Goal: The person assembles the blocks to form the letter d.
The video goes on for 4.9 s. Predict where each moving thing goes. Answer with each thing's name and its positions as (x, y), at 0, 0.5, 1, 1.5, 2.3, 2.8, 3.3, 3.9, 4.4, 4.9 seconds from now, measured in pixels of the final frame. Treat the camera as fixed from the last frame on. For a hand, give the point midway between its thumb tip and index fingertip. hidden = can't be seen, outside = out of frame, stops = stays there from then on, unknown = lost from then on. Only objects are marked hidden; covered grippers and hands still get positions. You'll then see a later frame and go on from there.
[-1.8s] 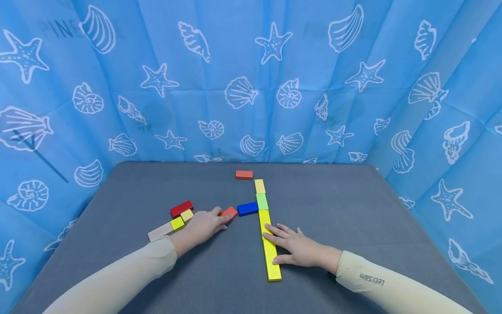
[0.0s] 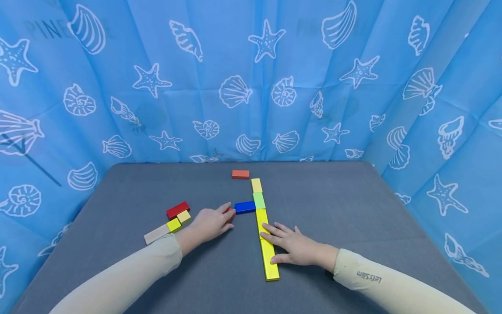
beige wooden block: (156, 233) (156, 233) (156, 233) (156, 233) (161, 233) (179, 237) (207, 235) (210, 236) stops
left hand: (240, 220) (237, 221) (247, 218) (242, 215) (164, 240) (181, 244) (211, 242) (217, 242) stops

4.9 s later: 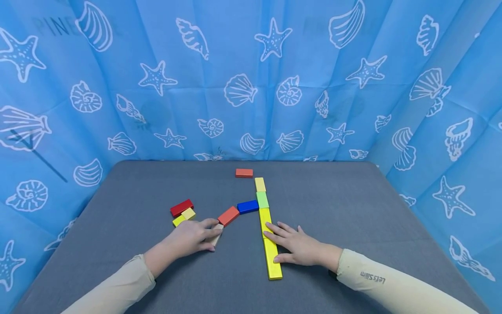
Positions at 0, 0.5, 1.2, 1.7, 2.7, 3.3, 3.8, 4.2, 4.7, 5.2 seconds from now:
red rectangular block: (182, 207) (182, 207) (180, 206) (178, 206) (190, 251) (194, 255) (197, 261) (201, 263) (206, 261) (210, 262)
left hand: (224, 240) (198, 216) (180, 214) (181, 212) (195, 255) (199, 257) (202, 265) (202, 263) (206, 266) (215, 269)

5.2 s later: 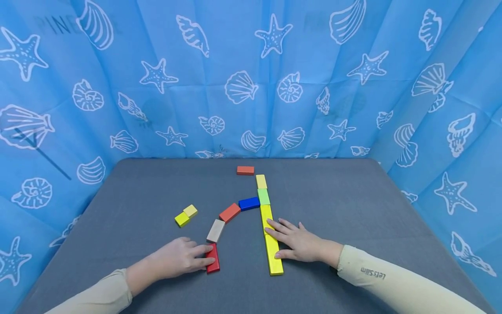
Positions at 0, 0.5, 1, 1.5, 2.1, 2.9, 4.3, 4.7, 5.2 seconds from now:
salmon rectangular block: (246, 170) (246, 170) (246, 170) (246, 170) (248, 170) (242, 174) (220, 237) (224, 253) (236, 291)
left hand: (217, 265) (220, 265) (219, 240) (236, 189) (251, 178) (246, 179) (222, 246) (228, 264) (236, 291)

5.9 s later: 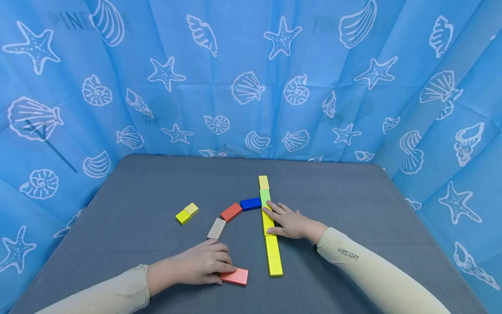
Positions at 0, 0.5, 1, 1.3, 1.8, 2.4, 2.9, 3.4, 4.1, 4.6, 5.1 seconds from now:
left hand: (236, 278) (236, 276) (235, 275) (236, 276) (235, 273) (204, 221) (194, 216) (207, 230) unknown

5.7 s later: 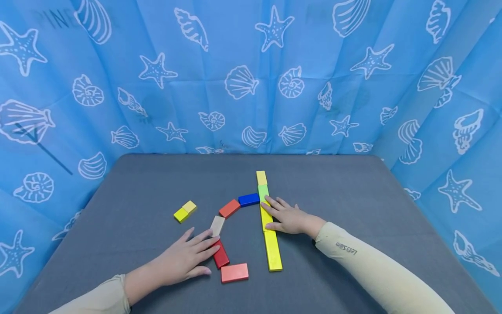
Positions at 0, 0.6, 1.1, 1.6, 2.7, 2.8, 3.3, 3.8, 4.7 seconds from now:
salmon rectangular block: (235, 273) (243, 272) (247, 267) (246, 267) (242, 267) (242, 267) (242, 267) (242, 267) hidden
small bright yellow block: (180, 215) (180, 215) (180, 215) (180, 215) (182, 213) (182, 212) (182, 213) (205, 231) (264, 265)
left hand: (222, 261) (243, 295) (248, 287) (246, 287) (190, 222) (190, 221) (190, 221) (211, 242) (270, 276)

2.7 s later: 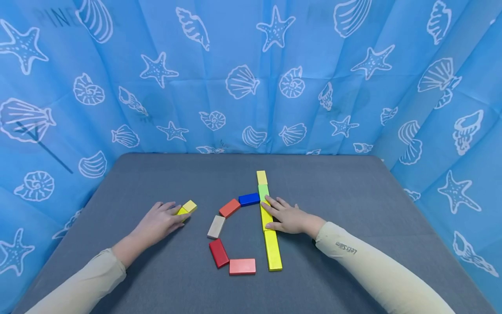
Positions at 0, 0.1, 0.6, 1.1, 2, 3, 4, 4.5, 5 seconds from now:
small bright yellow block: (182, 212) (182, 212) (182, 212) (205, 230) (264, 265) (264, 272) (259, 268) (263, 268) (265, 270)
left hand: (191, 221) (190, 221) (190, 220) (211, 241) (270, 275) stops

